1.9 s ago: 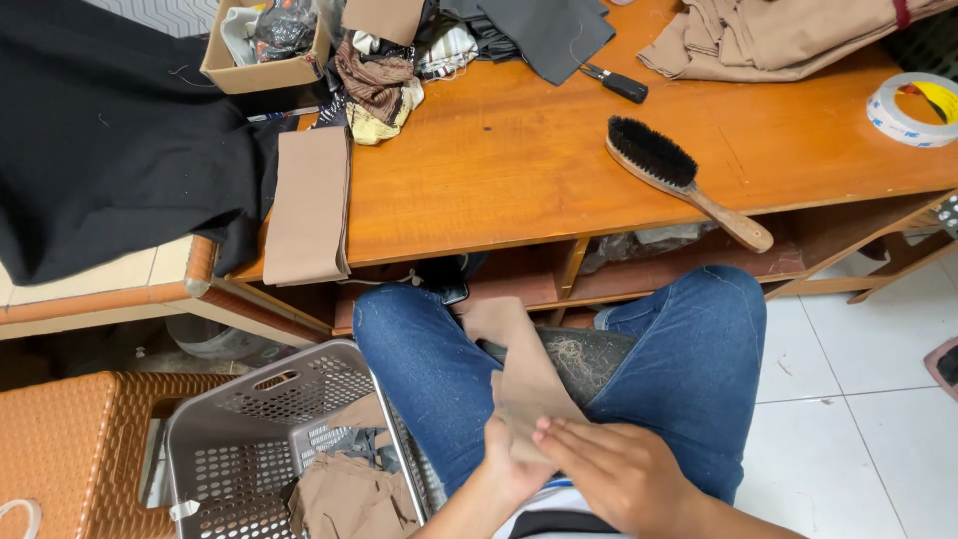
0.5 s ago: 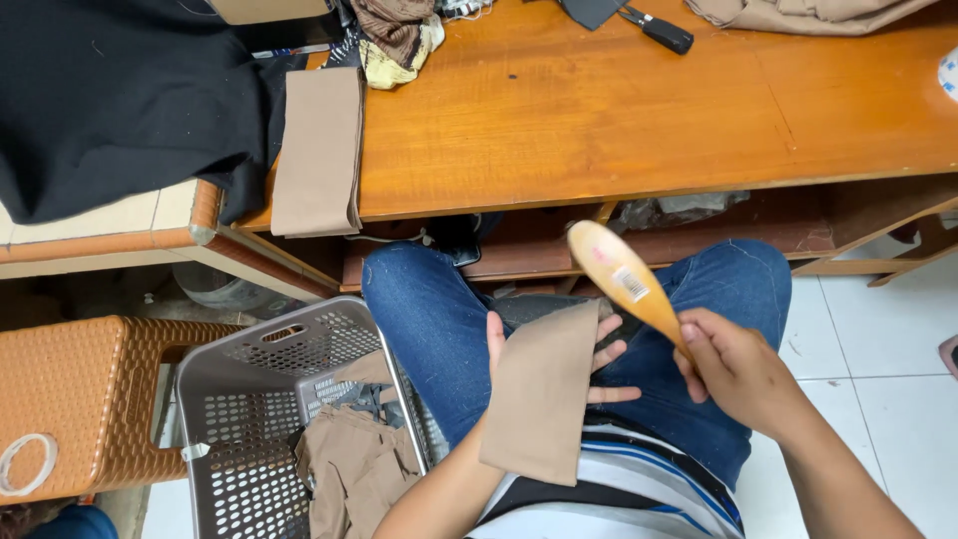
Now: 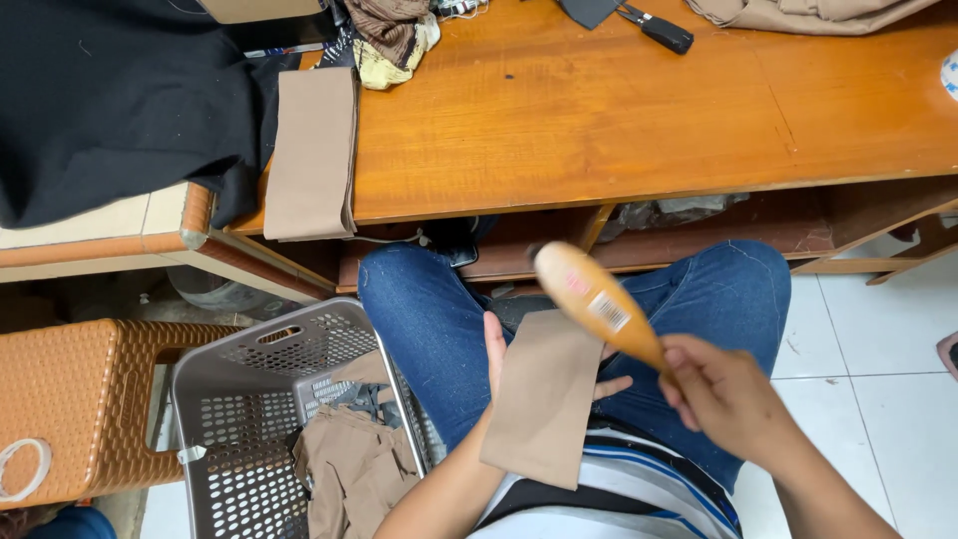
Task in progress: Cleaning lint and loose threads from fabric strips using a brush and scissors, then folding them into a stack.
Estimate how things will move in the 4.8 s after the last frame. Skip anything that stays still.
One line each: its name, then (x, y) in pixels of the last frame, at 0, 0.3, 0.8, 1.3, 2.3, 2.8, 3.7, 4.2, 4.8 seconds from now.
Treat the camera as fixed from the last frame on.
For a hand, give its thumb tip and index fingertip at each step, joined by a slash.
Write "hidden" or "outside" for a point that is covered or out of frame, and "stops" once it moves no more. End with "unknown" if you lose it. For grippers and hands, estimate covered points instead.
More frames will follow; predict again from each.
wooden brush with black bristles: (614, 317) (577, 486) (590, 404) (640, 356) (684, 297) (683, 299) (714, 264) (707, 264) (632, 425)
tan fabric strip: (543, 389) (538, 370) (535, 329) (529, 399) (569, 369) (579, 362) (585, 370) (561, 379) (525, 333)
left hand: (484, 315)/(597, 307) (487, 299)/(596, 294) (488, 275)/(600, 261) (457, 357)/(614, 392) (577, 458)/(559, 456) (589, 448)/(573, 446) (577, 438)/(567, 436) (540, 387)/(598, 305) (473, 321)/(532, 252)
right hand: (669, 358)/(642, 367) (625, 469)/(656, 497) (643, 410)/(636, 444) (698, 379)/(701, 420) (732, 338)/(701, 357) (732, 342)/(699, 362) (747, 312)/(727, 342) (733, 316)/(697, 300) (676, 424)/(679, 454)

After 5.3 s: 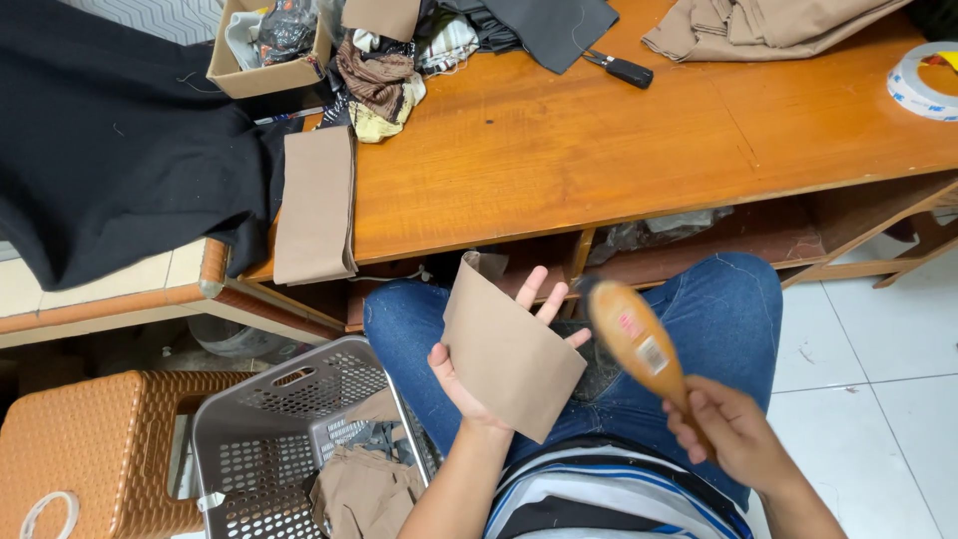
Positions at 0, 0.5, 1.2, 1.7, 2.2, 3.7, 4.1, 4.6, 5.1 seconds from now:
wooden brush with black bristles: (653, 358) (646, 349) (667, 228) (636, 265) (508, 363) (547, 310) (464, 376) (437, 369) (432, 359)
tan fabric strip: (509, 353) (514, 355) (496, 390) (419, 353) (437, 429) (395, 407) (384, 407) (377, 409) (373, 409)
left hand: (445, 343)/(502, 268) (461, 368)/(517, 284) (428, 391)/(539, 355) (340, 344)/(461, 277) (373, 466)/(491, 420) (336, 413)/(376, 336) (334, 417)/(373, 344) (323, 420)/(363, 346) (317, 421)/(354, 349)
right hand: (694, 394)/(666, 412) (692, 391)/(663, 408) (701, 282)/(695, 277) (666, 314)/(648, 316) (556, 384)/(545, 393) (574, 339)/(566, 351) (508, 398)/(508, 405) (480, 397)/(479, 406) (466, 396)/(465, 390)

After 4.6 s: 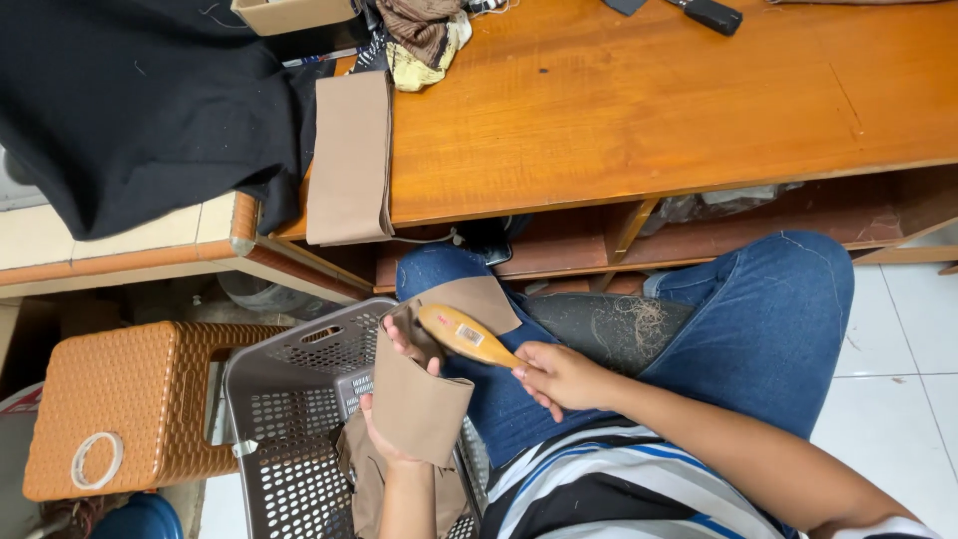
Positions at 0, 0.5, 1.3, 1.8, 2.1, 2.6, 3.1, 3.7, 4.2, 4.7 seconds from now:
wooden brush with black bristles: (474, 338) (469, 328) (463, 336) (537, 296) (689, 137) (696, 101) stops
tan fabric strip: (419, 382) (414, 382) (418, 378) (415, 374) (420, 367) (418, 376) (429, 366) (532, 338) (523, 339) (498, 342)
left hand: (364, 391)/(404, 315) (358, 392)/(395, 317) (357, 403)/(397, 327) (339, 403)/(376, 323) (343, 394)/(378, 309) (341, 397)/(377, 315) (355, 388)/(402, 307) (424, 361)/(488, 305) (424, 390)/(480, 373) (390, 388)/(422, 371)
right hand: (520, 371)/(519, 380) (507, 370)/(505, 363) (513, 369)/(505, 366) (585, 344)/(576, 327) (722, 194)/(730, 179) (645, 177)/(668, 142) (512, 303)/(514, 299) (654, 303)/(659, 302) (653, 300)/(662, 299) (620, 305)/(623, 261)

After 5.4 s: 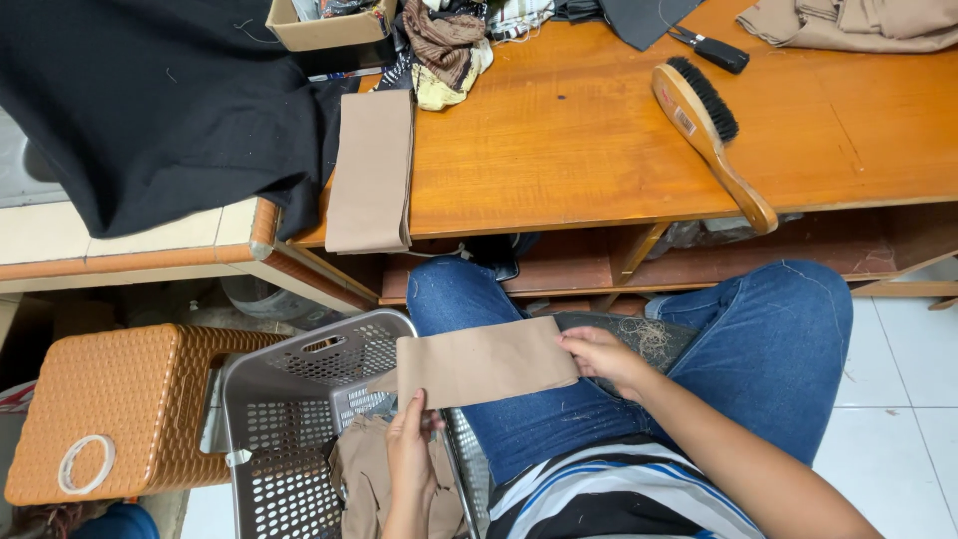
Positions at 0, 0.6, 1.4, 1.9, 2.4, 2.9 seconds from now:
tan fabric strip: (485, 362) (526, 340) (582, 382) (591, 367) (601, 364) (615, 377)
left hand: (420, 394)/(430, 405) (596, 403)/(568, 350) (570, 350)/(560, 345) (555, 335)/(581, 317) (537, 344)/(588, 317) (599, 359)/(607, 333)
right hand: (555, 340)/(556, 339) (564, 327)/(549, 332) (602, 344)/(618, 279) (605, 353)/(610, 297) (616, 370)/(621, 356) (611, 344)/(606, 330)

